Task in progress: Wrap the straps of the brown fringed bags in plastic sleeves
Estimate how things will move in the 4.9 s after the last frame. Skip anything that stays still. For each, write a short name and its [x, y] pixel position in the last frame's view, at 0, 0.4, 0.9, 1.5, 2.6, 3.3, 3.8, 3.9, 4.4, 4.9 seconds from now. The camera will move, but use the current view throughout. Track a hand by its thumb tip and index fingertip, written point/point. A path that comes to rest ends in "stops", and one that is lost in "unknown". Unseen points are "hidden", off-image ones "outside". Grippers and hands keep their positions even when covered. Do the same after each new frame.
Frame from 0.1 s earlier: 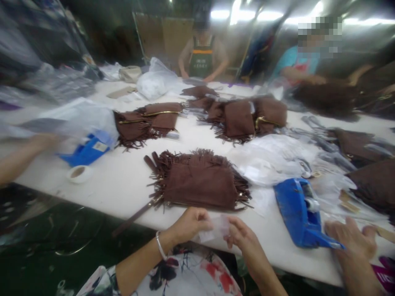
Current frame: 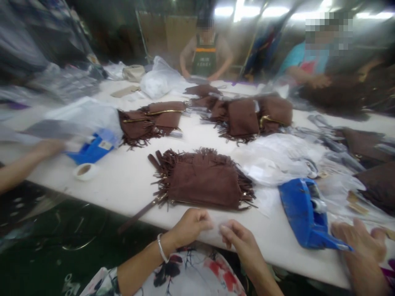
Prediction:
short clear plastic sleeve: [214, 229] [178, 241] [158, 225] [148, 229] [153, 231] [158, 232] [159, 231] [159, 229] [159, 215] [166, 207]
left hand: [212, 227]/[208, 228] [178, 237]/[176, 241] [151, 227]/[150, 235] [142, 226]/[143, 234] [150, 230]/[149, 234] [159, 223]/[159, 228] [159, 217]/[163, 220] [160, 216]/[164, 218] [160, 207]/[162, 206] [166, 199]/[167, 200]
right hand: [224, 226]/[224, 232] [184, 236]/[190, 246] [177, 211]/[176, 203] [166, 207]/[173, 218] [160, 206]/[162, 212] [161, 210]/[169, 214] [168, 211]/[168, 211] [168, 211]/[170, 210] [168, 206]/[167, 213] [172, 202]/[172, 209]

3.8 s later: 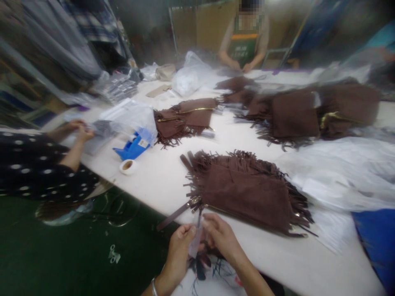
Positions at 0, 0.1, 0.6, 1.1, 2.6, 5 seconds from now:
short clear plastic sleeve: [196, 240] [196, 238] [196, 224] [202, 216] [203, 221] hidden
left hand: [196, 226]/[199, 228] [197, 225]/[200, 226] [198, 215]/[197, 213] [203, 207]/[203, 207] [206, 210]/[205, 211] unknown
right hand: [205, 220]/[203, 219] [205, 220]/[205, 218] [205, 215]/[204, 222] [209, 211]/[208, 218] [208, 220]/[203, 214] outside

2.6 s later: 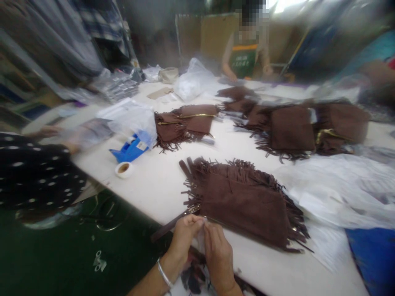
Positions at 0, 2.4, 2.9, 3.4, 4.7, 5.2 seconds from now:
brown fringed bag with strap: [242, 204] hidden hidden [242, 201] [236, 201] [236, 199]
piece of clear tape: hidden outside outside outside [198, 215] [197, 212]
right hand: [207, 232]/[201, 226] outside outside outside [206, 219]/[201, 221] [207, 218]/[201, 218]

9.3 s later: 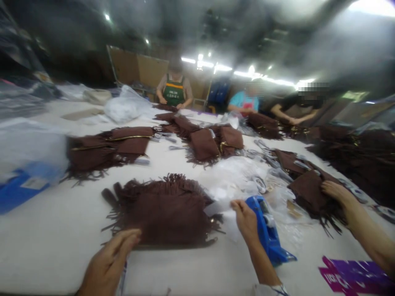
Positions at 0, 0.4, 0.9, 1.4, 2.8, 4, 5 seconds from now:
brown fringed bag with strap: [165, 216] [165, 216] [165, 216] [165, 216] [161, 227] [163, 226] [165, 226]
long clear plastic sleeve: [218, 207] [191, 234] [153, 267] outside outside outside outside
left hand: [145, 235]/[149, 229] [194, 235]/[189, 244] [152, 270]/[148, 279] outside outside outside outside
right hand: [233, 203]/[232, 207] [191, 259]/[186, 257] [165, 251]/[168, 240] [104, 284]/[110, 289] outside outside outside

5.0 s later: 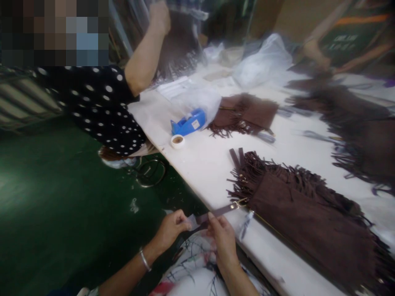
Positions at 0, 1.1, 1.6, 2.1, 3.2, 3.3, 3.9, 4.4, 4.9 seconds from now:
brown fringed bag with strap: [307, 229] hidden hidden [307, 219] [320, 227] [319, 224] [321, 226] [319, 228] [322, 229]
long clear plastic sleeve: [188, 223] hidden hidden [221, 229] [219, 232] [219, 228] stops

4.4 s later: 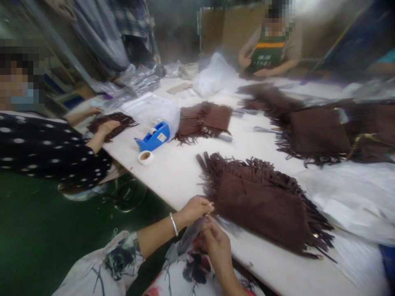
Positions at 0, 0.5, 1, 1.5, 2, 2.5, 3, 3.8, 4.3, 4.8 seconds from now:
long clear plastic sleeve: [190, 235] [189, 236] [182, 236] [181, 234] [183, 236] [192, 236] [190, 236] [189, 237] [192, 233] [200, 229]
left hand: [216, 209]/[211, 215] [212, 209]/[209, 218] [194, 223]/[193, 231] [194, 217]/[193, 229] [200, 215]/[203, 225] [211, 211]/[211, 218] [211, 208]/[210, 216] [205, 210]/[206, 218] [200, 218]/[197, 220] [201, 222]/[205, 229]
right hand: [205, 225]/[202, 233] [203, 224]/[202, 235] [206, 221]/[204, 226] [209, 211]/[208, 212] [209, 221]/[209, 221] [215, 220]/[212, 210] [220, 214]/[216, 204] [208, 219]/[210, 230] [205, 223]/[205, 231] [205, 224]/[203, 229]

